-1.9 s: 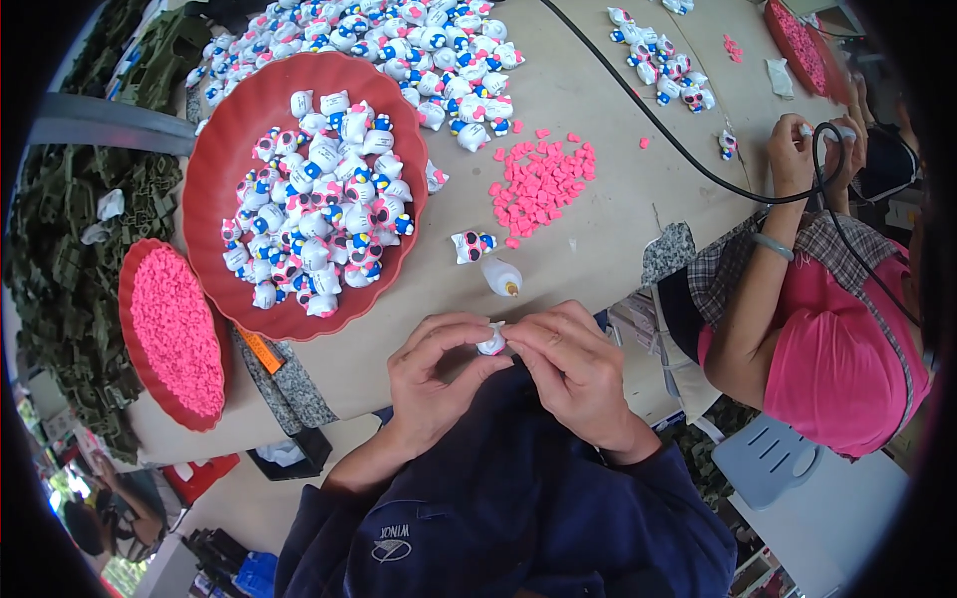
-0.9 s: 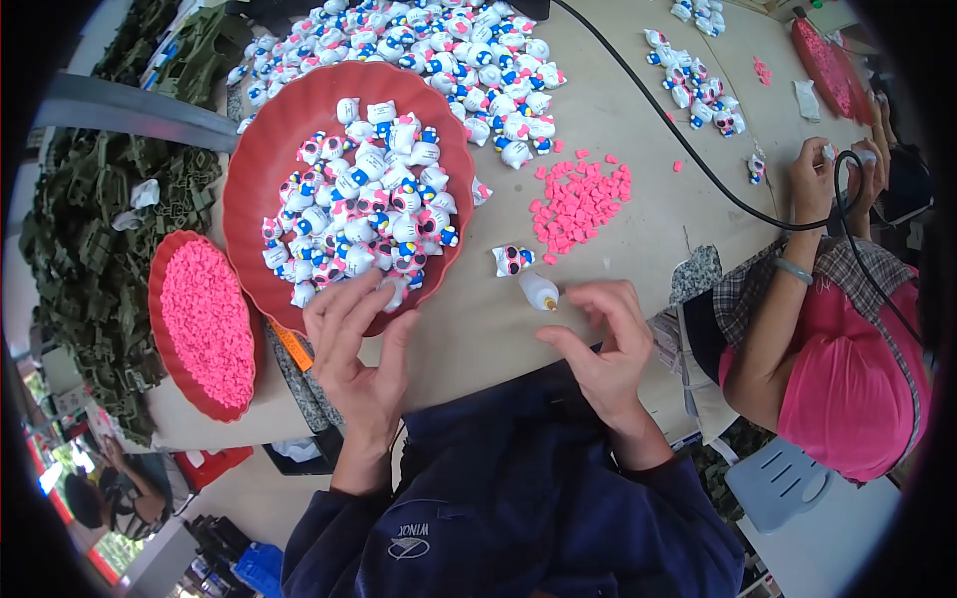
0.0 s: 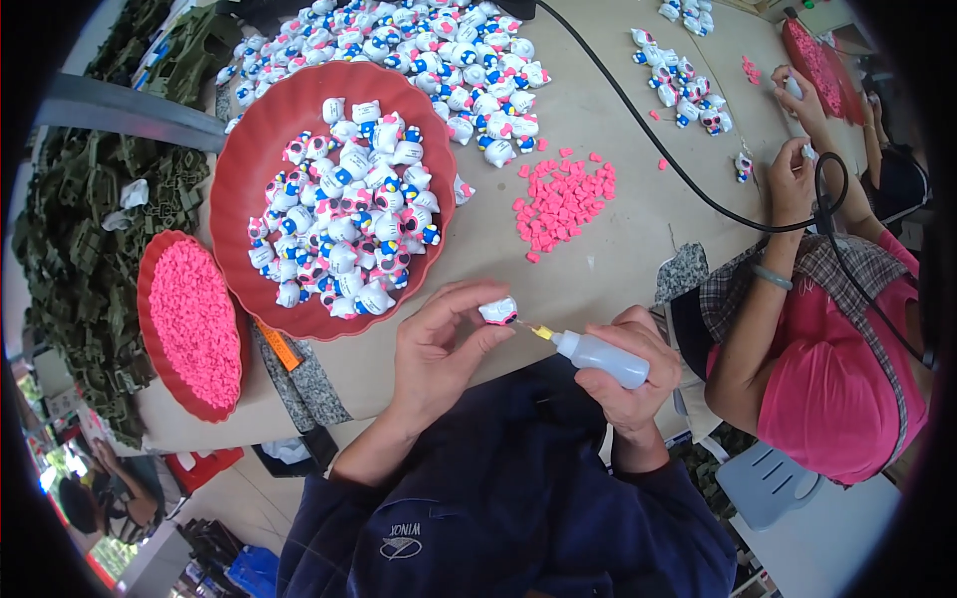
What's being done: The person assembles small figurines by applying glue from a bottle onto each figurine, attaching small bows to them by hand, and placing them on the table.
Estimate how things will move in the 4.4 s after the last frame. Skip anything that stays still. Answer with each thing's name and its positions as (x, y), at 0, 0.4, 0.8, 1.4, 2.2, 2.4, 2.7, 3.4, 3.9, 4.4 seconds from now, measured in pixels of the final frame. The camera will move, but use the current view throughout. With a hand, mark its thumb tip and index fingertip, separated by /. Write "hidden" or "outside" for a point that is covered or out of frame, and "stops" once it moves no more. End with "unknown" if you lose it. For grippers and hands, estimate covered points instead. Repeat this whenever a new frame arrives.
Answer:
glue bottle with yellow nozzle: (601, 359) (593, 354) (600, 351) (510, 293) (509, 292) (509, 292) (509, 292) (509, 292) (625, 300) (648, 319)
white cat figurine: (498, 311) (497, 312) (495, 312) (458, 342) (502, 345) (509, 345) (514, 353) (410, 295) hidden hidden
right hand: (563, 372)/(591, 323) (558, 365)/(581, 321) (566, 362)/(587, 319) (511, 311)/(520, 277) (542, 348)/(543, 330) (530, 355)/(533, 337) (530, 356)/(536, 337) (520, 335)/(537, 309) (598, 303)/(620, 277) (621, 321)/(647, 297)

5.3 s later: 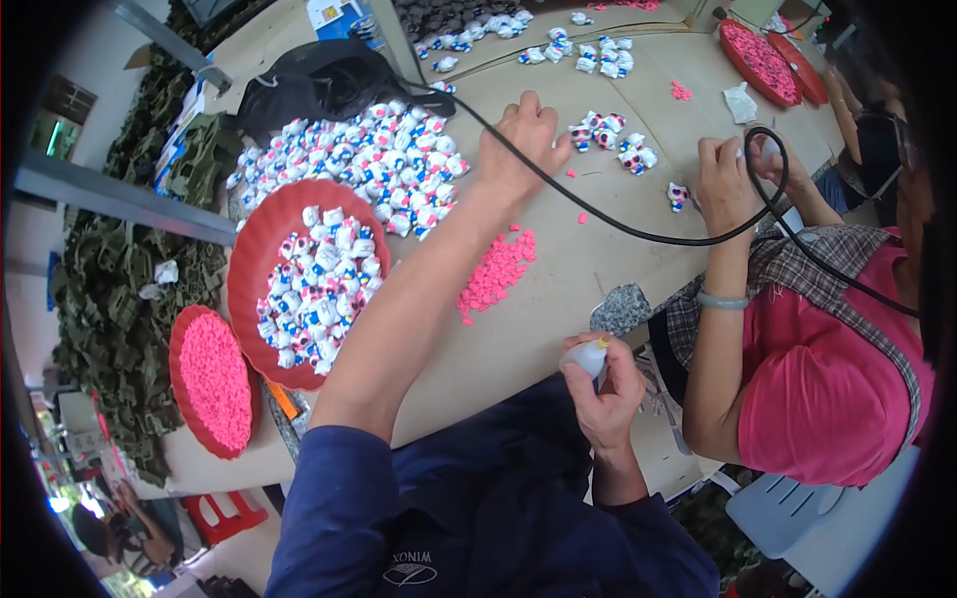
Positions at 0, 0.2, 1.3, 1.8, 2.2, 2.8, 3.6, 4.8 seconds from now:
glue bottle with yellow nozzle: (585, 359) (587, 364) (494, 364) (513, 400) (515, 410) (517, 415) (499, 416) (463, 340)
white cat figurine: hidden hidden (405, 399) (428, 401) (431, 411) (437, 396) (444, 396) (433, 402)
left hand: (566, 147)/(547, 134) (544, 245)/(521, 235) (427, 408)/(417, 380) (436, 420)/(426, 380) (429, 426)/(436, 397) (439, 414)/(437, 378) (450, 415)/(441, 381) (439, 419)/(431, 388)
right hand: (563, 364)/(585, 338) (565, 371)/(587, 343) (483, 374)/(492, 339) (495, 418)/(511, 370) (494, 436)/(516, 384) (497, 433)/(506, 387) (487, 435)/(496, 394) (483, 360)/(488, 331)

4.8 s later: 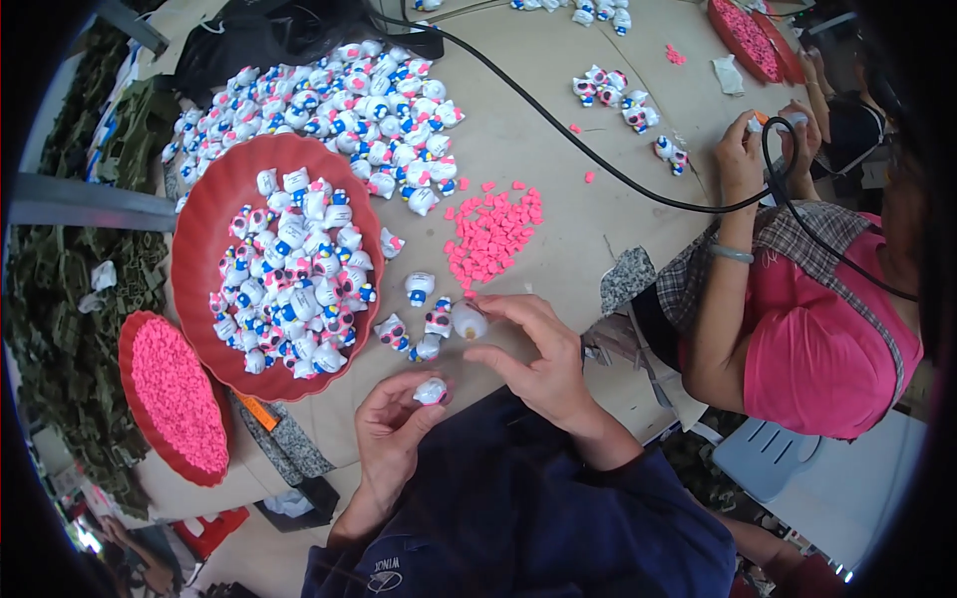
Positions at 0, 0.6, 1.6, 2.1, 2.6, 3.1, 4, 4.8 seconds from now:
glue bottle with yellow nozzle: (468, 321) (473, 318) (473, 318) (526, 342) (532, 391) (533, 390) (510, 330) (474, 323)
white cat figurine: (431, 392) (454, 387) (350, 364) hidden hidden hidden hidden hidden
white cat figurine: (426, 348) (426, 348) (426, 348) (434, 347) (434, 368) (438, 368) (418, 385) (430, 385)
small pink bow: hidden (512, 351) (361, 364) hidden hidden hidden hidden hidden
left hand: (440, 410)/(425, 375) (459, 407)/(446, 367) (363, 375)/(340, 360) (437, 365)/(421, 340) (440, 386)/(433, 350) (445, 385)/(438, 350) (427, 399)/(415, 367) (434, 400)/(425, 367)
right hand: (485, 339)/(491, 307) (521, 348)/(524, 340) (494, 371)/(502, 354) (507, 358)/(519, 319) (507, 407)/(516, 360) (508, 404)/(514, 361) (504, 347)/(508, 314) (527, 296)/(522, 288)

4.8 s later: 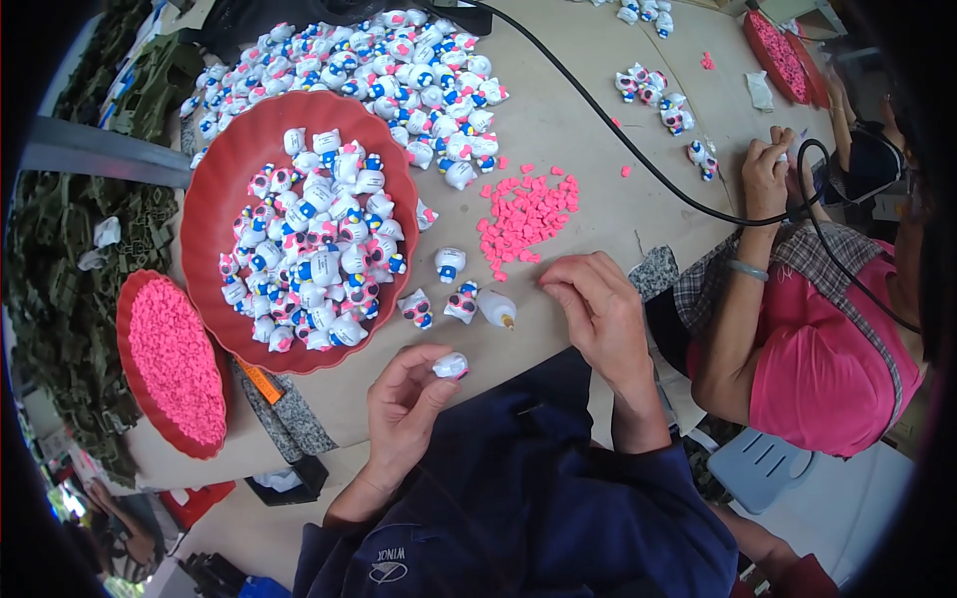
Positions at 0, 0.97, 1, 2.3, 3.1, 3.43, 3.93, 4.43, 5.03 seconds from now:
glue bottle with yellow nozzle: (496, 308) (496, 308) (496, 308) (496, 308) (556, 321) (576, 379) (553, 381) stops
white cat figurine: (450, 366) (485, 374) (486, 376) hidden hidden hidden hidden hidden hidden
white cat figurine: (462, 302) (462, 302) (462, 302) (462, 302) (478, 347) (456, 360) (450, 359) stops
left hand: (451, 383)/(443, 348) (495, 392)/(481, 357) (495, 393)/(481, 358) (371, 341)/(324, 306) (483, 357)/(464, 322) (464, 369)/(457, 330) stops
right hand: (555, 284)/(552, 275) (513, 379)/(506, 362) (514, 380)/(507, 363) (561, 366)/(574, 360) (541, 334)/(550, 297) (547, 400)/(560, 344) (527, 396)/(537, 351) (525, 389)/(534, 347) (527, 384)/(537, 347)

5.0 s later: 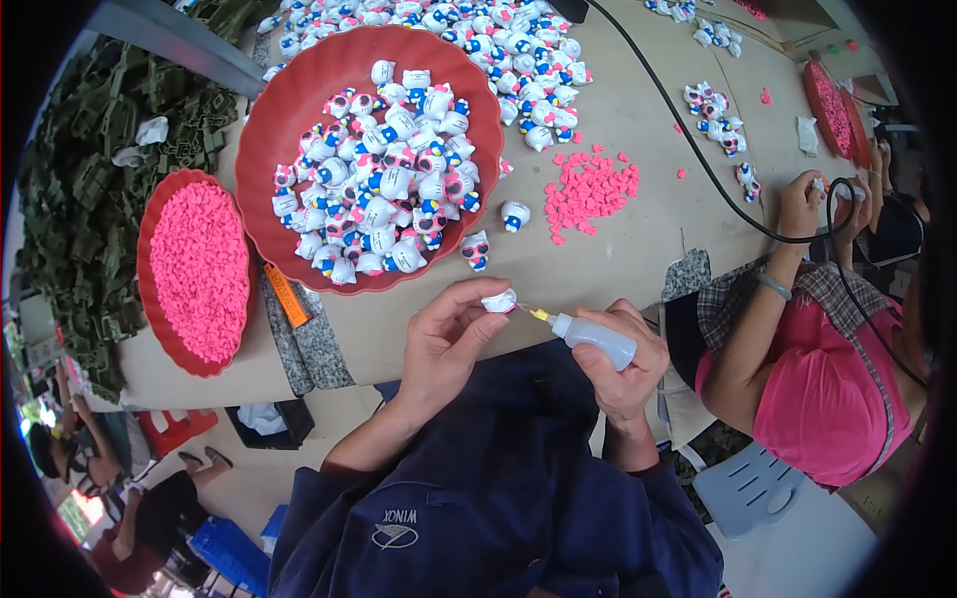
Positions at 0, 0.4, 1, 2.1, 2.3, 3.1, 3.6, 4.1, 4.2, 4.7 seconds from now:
glue bottle with yellow nozzle: (594, 339) (598, 299) (538, 262) (538, 262) (538, 262) (611, 329) (593, 348) (593, 348) (595, 347) (575, 299)
white cat figurine: (499, 300) (493, 308) (503, 315) (531, 326) (510, 313) hidden hidden hidden hidden hidden
white cat figurine: (476, 250) (476, 250) (476, 250) (476, 250) (476, 250) (499, 293) (501, 306) (500, 305) (498, 303) (490, 314)
small pink bow: hidden hidden (584, 234) (530, 335) (506, 324) hidden hidden hidden hidden hidden
left hand: (502, 320)/(503, 284) (491, 328)/(492, 292) (499, 336)/(497, 298) (515, 342)/(524, 306) (485, 324)/(492, 287) (509, 304)/(494, 274) (513, 330)/(495, 291) (511, 328)/(492, 290) (510, 327)/(491, 289) (499, 335)/(492, 291)
right hand: (565, 347)/(582, 311) (571, 311)/(587, 277) (597, 248)/(603, 237) (543, 338)/(547, 320) (540, 327)/(555, 306) (574, 339)/(601, 297) (561, 365)/(581, 318) (559, 361)/(580, 318) (560, 358)/(582, 317) (553, 308)/(572, 271)

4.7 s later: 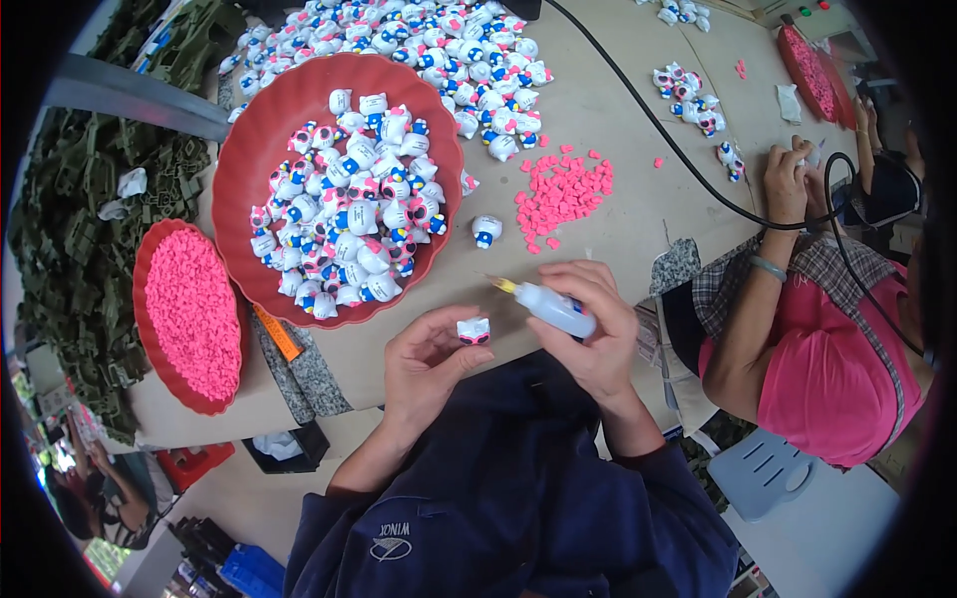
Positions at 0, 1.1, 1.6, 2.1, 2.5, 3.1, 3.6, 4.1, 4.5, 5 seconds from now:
glue bottle with yellow nozzle: (553, 309) (503, 278) (503, 278) (503, 278) (503, 278) (517, 282) (528, 285) (614, 312) (606, 352) (590, 348)
white cat figurine: (474, 330) (489, 329) (507, 338) (500, 342) hidden hidden hidden hidden hidden hidden
white cat figurine: (486, 230) (486, 230) (486, 230) (486, 230) (486, 230) (486, 230) (486, 230) (507, 287) (502, 299) hidden
small pink bow: hidden (538, 304) (515, 341) (509, 348) hidden hidden hidden hidden hidden hidden
left hand: (484, 351)/(473, 307) (492, 350)/(480, 313) (506, 355)/(499, 324) (499, 360)/(499, 326) (358, 271)/(334, 243) (399, 229)/(428, 198) (426, 263)/(443, 226) (504, 305)/(507, 261) (493, 317)/(497, 276) unknown
right hand: (534, 319)/(549, 281) (551, 308)/(552, 294) (526, 342)/(523, 325) (518, 352)/(521, 337) (526, 319)/(537, 296) unknown

